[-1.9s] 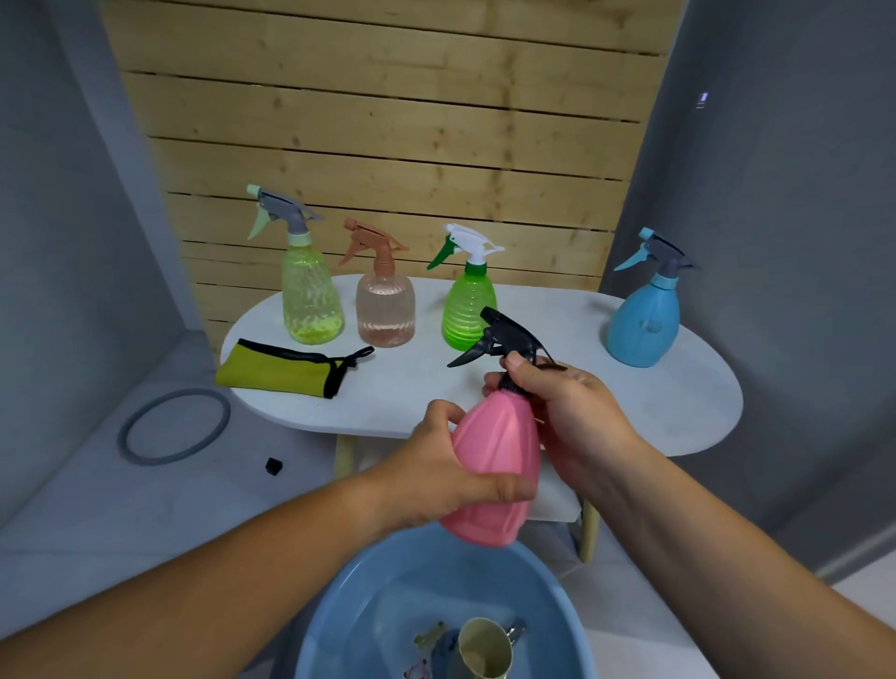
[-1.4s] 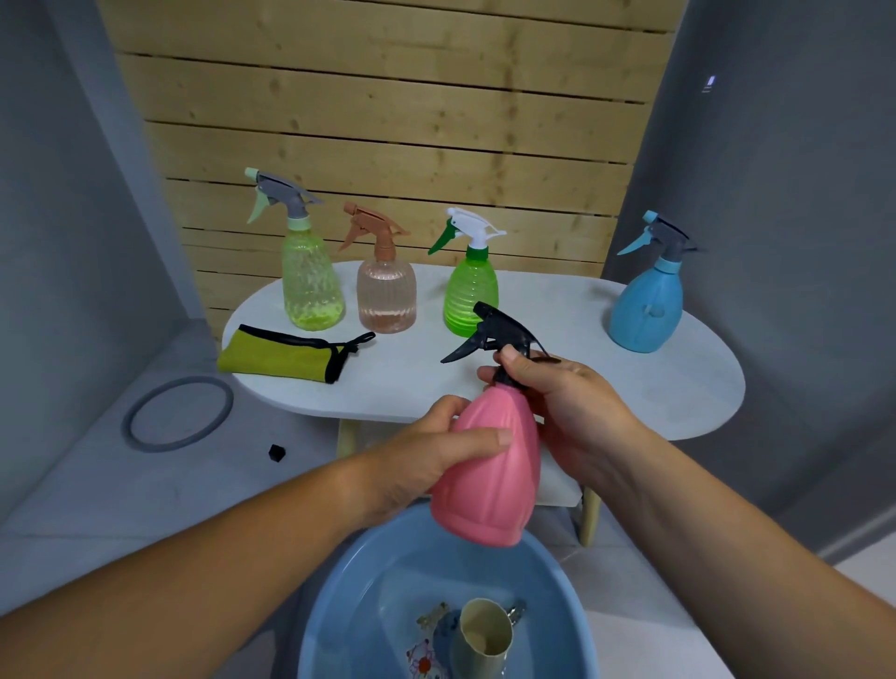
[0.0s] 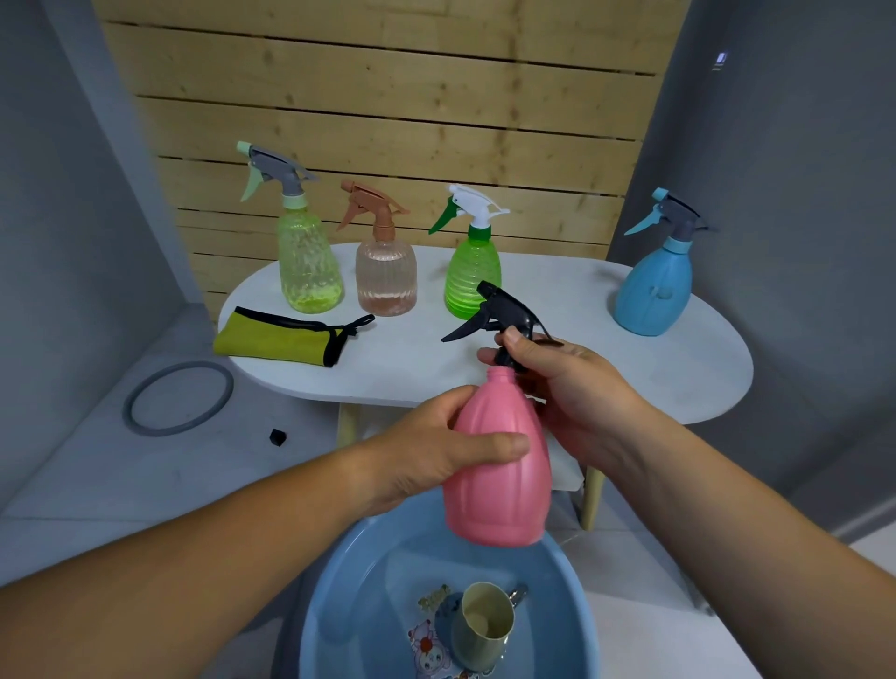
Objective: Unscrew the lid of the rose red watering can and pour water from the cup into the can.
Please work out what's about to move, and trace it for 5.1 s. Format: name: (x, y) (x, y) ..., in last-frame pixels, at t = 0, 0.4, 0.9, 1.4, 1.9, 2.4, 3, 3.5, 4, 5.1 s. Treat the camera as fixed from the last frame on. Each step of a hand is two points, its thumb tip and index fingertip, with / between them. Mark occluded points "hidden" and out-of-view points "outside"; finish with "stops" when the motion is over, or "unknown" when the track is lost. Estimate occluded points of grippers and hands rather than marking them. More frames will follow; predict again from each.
pink spray bottle body: (498, 462) (429, 471) (387, 451) (401, 454) (424, 490) (424, 603) (429, 626) (421, 640) (399, 588) (405, 611)
black spray nozzle with tube: (505, 315) (552, 295) (539, 326) (517, 344) stops
cream cup with metal ring handle: (483, 623) (483, 623) (483, 623) (483, 623) (483, 623) (483, 623) (476, 608) (472, 653) (457, 635) (453, 571)
left hand: (530, 448)/(516, 404) (466, 471)/(450, 422) (424, 445)/(398, 409) (439, 447)/(410, 409) (451, 506)/(441, 439) (447, 623)/(431, 558) (449, 643)/(435, 578) (441, 662)/(426, 594) (422, 599)/(399, 550) (426, 627)/(402, 565)
right hand: (500, 333)/(492, 344) (532, 308)/(536, 323) (515, 326)/(523, 351) (506, 325)/(534, 363) (504, 381)/(506, 423) (493, 583)/(508, 601) (477, 581)/(499, 608) (471, 612)/(494, 643) (500, 638)/(491, 634) (480, 591)/(475, 591)

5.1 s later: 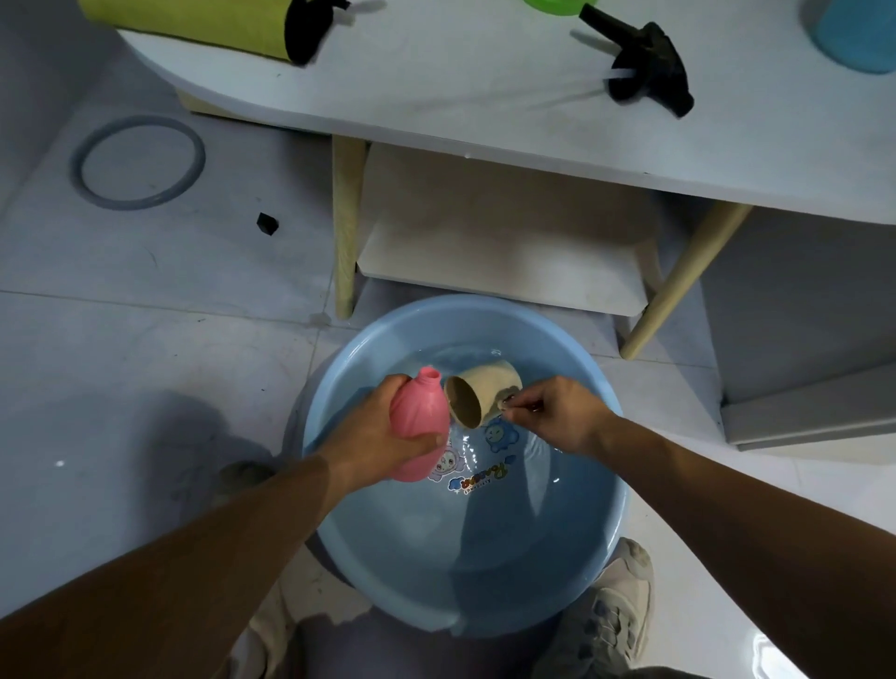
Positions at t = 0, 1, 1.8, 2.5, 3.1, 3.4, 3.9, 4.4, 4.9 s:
pink spray bottle body: (420, 423) (404, 427) (439, 413) (466, 411) (465, 416) (464, 418) (462, 418) (463, 415) (458, 412)
cream cup with metal ring handle: (484, 393) (474, 413) (520, 399) (570, 447) (585, 442) (584, 444) (581, 412) (560, 400) (535, 395)
left hand: (443, 441)/(418, 377) (432, 447)/(404, 384) (462, 454)/(436, 377) (491, 455)/(461, 369) (489, 457)/(458, 372) (493, 462)/(461, 374) (493, 463)/(460, 376) (488, 457)/(455, 373) (486, 450)/(453, 374)
right hand: (506, 410)/(500, 410) (506, 439)/(505, 444) (600, 388)/(596, 396) (651, 378)/(639, 391) (650, 374)/(641, 383) (646, 374)/(646, 390) (641, 376)/(626, 373) (627, 385)/(617, 373) (611, 391)/(604, 381)

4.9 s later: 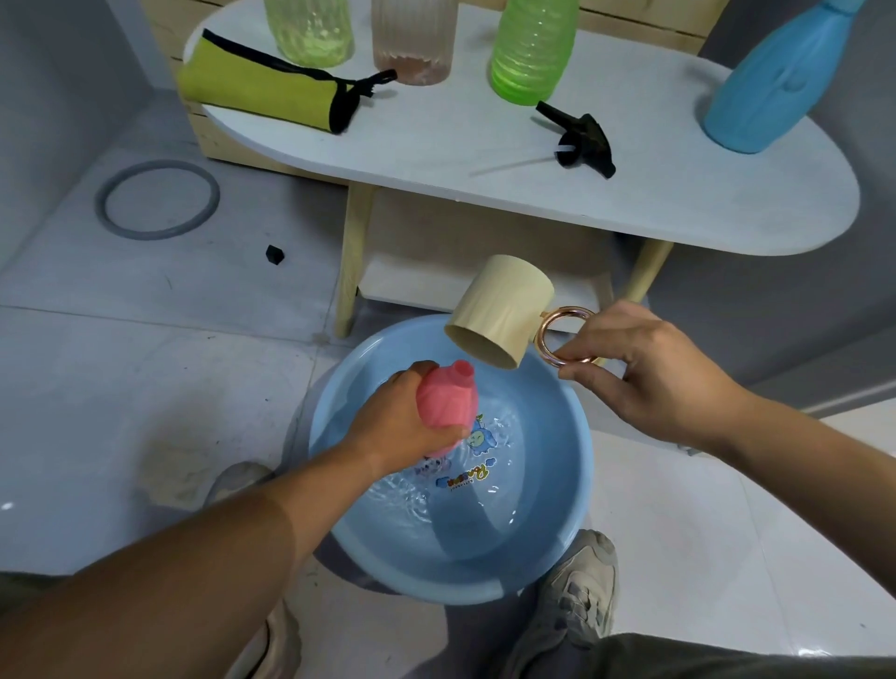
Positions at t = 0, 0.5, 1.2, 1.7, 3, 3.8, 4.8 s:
pink spray bottle body: (447, 403) (425, 407) (409, 405) (395, 404) (451, 389) (447, 394) (446, 395)
cream cup with metal ring handle: (500, 311) (494, 390) (471, 408) (458, 404) (515, 319) (516, 312) (513, 307)
left hand: (470, 433)/(443, 373) (448, 434)/(420, 376) (435, 433)/(405, 376) (418, 430)/(391, 372) (476, 421)/(447, 361) (470, 425)/(442, 364) (470, 427)/(443, 367)
right hand: (563, 369)/(558, 363) (514, 408)/(515, 419) (485, 438)/(490, 445) (500, 416)/(494, 428) (584, 349)/(570, 357) (579, 350)/(571, 352) (572, 357)/(565, 358)

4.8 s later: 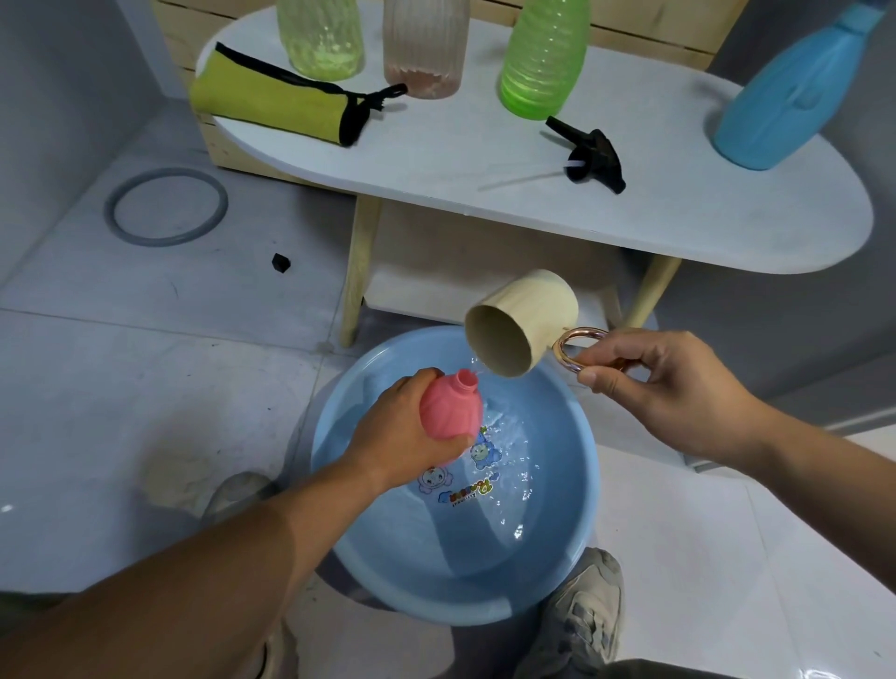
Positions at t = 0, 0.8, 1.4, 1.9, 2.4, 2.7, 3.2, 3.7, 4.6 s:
pink spray bottle body: (451, 409) (451, 410) (428, 412) (423, 416) (413, 410) (406, 403) (452, 406) (457, 399) (458, 398)
cream cup with metal ring handle: (521, 322) (505, 322) (500, 403) (485, 413) (468, 421) (486, 398) (516, 340) (533, 320) (528, 320)
left hand: (475, 442)/(448, 380) (476, 446)/(449, 383) (453, 445)/(424, 384) (447, 446)/(420, 387) (436, 440)/(409, 380) (431, 434)/(399, 373) (482, 442)/(448, 379) (488, 437)/(455, 371) (485, 436)/(454, 373)
right hand: (580, 375)/(573, 375) (562, 388)/(557, 384) (512, 420)/(515, 433) (497, 439)/(497, 448) (494, 437)/(503, 451) (533, 414)/(532, 423) (609, 365)/(580, 373) (606, 351)/(595, 365) (591, 359)/(585, 369)

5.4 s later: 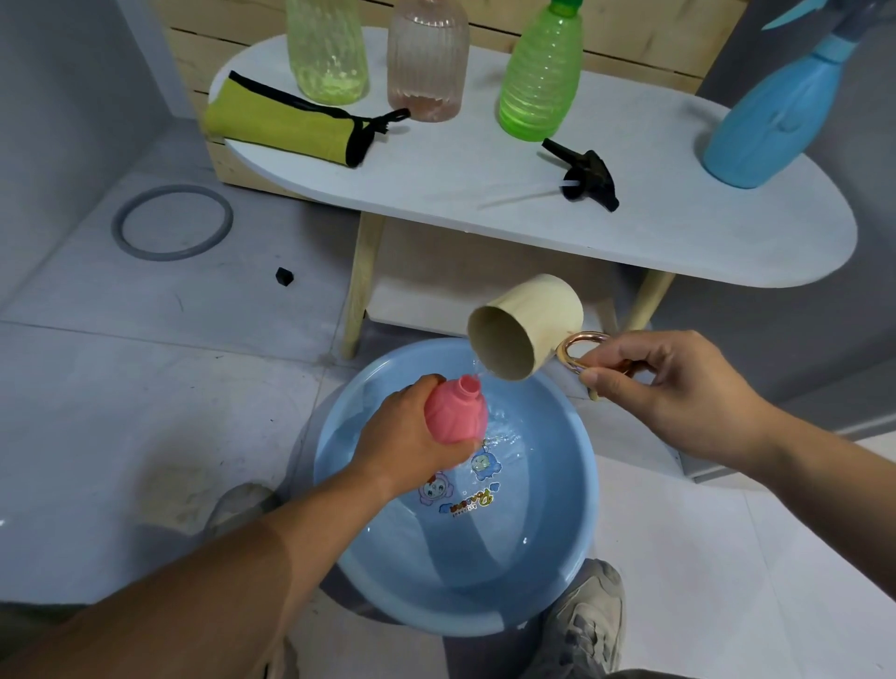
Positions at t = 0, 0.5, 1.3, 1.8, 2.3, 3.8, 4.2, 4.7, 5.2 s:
pink spray bottle body: (456, 412) (456, 413) (449, 416) (427, 421) (425, 423) (446, 415) stops
cream cup with metal ring handle: (525, 328) (515, 329) (508, 334) (497, 417) (490, 433) (504, 350) stops
left hand: (484, 448)/(453, 388) (487, 450)/(454, 393) (477, 448)/(446, 390) (452, 451)/(424, 389) (448, 452)/(421, 390) (474, 448)/(442, 383) stops
right hand: (584, 377)/(579, 382) (575, 391)/(564, 383) (556, 379)/(554, 391) (507, 441)/(517, 459) (501, 465)/(511, 481) (566, 376)/(561, 389) (564, 379)/(562, 392) (565, 381)/(562, 388) (556, 379)/(553, 386)

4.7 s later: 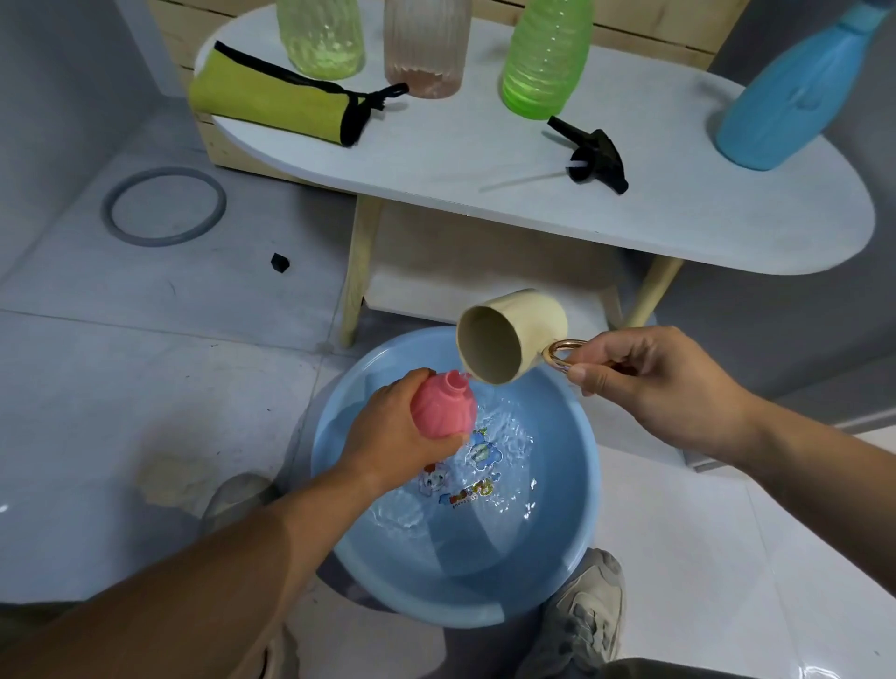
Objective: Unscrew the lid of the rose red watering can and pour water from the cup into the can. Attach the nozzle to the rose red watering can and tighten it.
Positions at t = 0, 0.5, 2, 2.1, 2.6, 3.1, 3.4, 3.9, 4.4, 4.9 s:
pink spray bottle body: (444, 407) (442, 406) (444, 385) (453, 375) (513, 282) (510, 88) (498, 73) (509, 90) (530, 115) (537, 105)
black spray nozzle with tube: (596, 158) (596, 158) (596, 158) (596, 158) (596, 158) (596, 158) (588, 148) (631, 102) outside outside
cream cup with metal ring handle: (511, 336) (505, 335) (482, 435) (490, 438) (543, 434) (543, 434) hidden hidden hidden hidden
left hand: (471, 440)/(441, 377) (471, 439)/(442, 375) (468, 421)/(443, 352) (477, 411)/(452, 339) (542, 325)/(516, 219) (564, 109)/(505, 17) (546, 84)/(495, 22) (557, 102)/(512, 31) (566, 132)/(533, 55) (578, 127)/(547, 45)
right hand: (571, 372)/(567, 380) (561, 371)/(558, 377) (519, 439)/(516, 442) (521, 421)/(520, 427) (611, 247)/(599, 288) (609, 97)/(632, 157) (564, 121)/(609, 155) (613, 92)/(631, 95) outside outside

